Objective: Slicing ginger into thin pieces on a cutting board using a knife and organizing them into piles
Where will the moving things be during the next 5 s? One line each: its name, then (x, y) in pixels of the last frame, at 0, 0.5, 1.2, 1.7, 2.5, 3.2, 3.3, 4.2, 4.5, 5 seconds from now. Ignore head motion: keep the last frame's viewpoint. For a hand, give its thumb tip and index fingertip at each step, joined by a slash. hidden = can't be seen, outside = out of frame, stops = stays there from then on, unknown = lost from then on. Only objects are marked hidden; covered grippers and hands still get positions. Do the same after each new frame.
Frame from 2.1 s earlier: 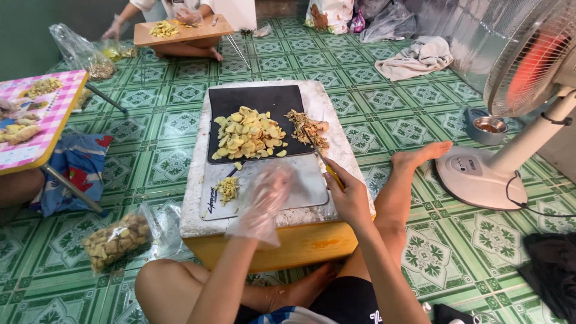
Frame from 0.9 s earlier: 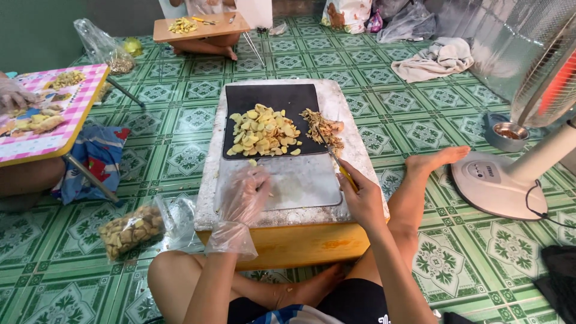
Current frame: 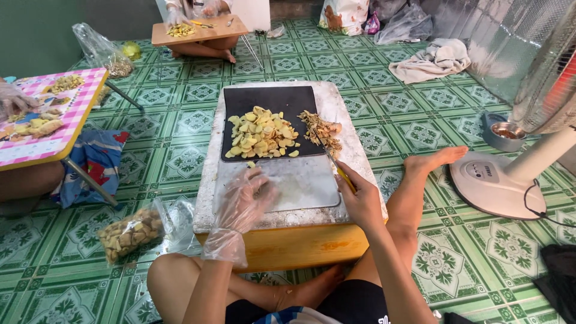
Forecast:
handful of ginger slices: hidden hidden (251, 141) hidden hidden (299, 185) (299, 185) (300, 167) (300, 162) (304, 162)
left hand: (279, 189)/(270, 183) (273, 151)/(252, 129) (256, 142)/(246, 140) (293, 171)/(292, 177) (311, 185)/(305, 181) (272, 157)/(289, 150) (285, 170)/(292, 155) (310, 147)/(307, 157) (309, 154)/(296, 155) (311, 169)/(300, 163)

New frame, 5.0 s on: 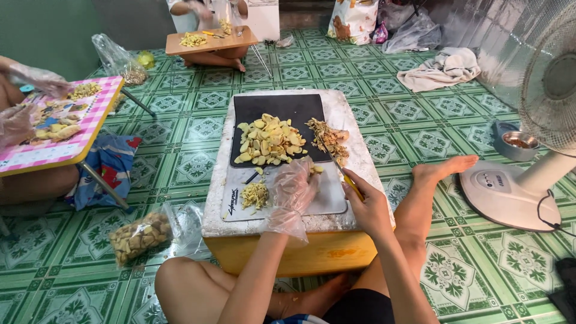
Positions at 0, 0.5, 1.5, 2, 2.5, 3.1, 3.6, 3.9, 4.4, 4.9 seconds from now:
yellow-handled knife: (343, 173) (344, 174) (327, 186) (331, 184) (333, 190) (344, 200) (336, 210) (325, 212) (326, 207) (317, 210)
handful of ginger slices: (312, 170) (316, 168) (285, 168) (299, 185) (299, 193) (298, 191) (302, 192) (301, 194) (302, 192) (298, 196)
left hand: (319, 177)/(309, 171) (324, 175)/(319, 166) (290, 169)/(292, 163) (300, 191)/(298, 181) (303, 204)/(304, 179) (305, 199)/(302, 190) (307, 197)/(310, 191) (303, 199)/(304, 194) stops
right hand: (346, 188)/(345, 170) (347, 187)/(345, 170) (335, 195)/(331, 185) (337, 192)/(334, 183) (343, 200)/(338, 191) (354, 210)/(349, 199) (349, 227)/(343, 210) (336, 237)/(332, 218) (334, 234)/(331, 214) (326, 239)/(322, 216)

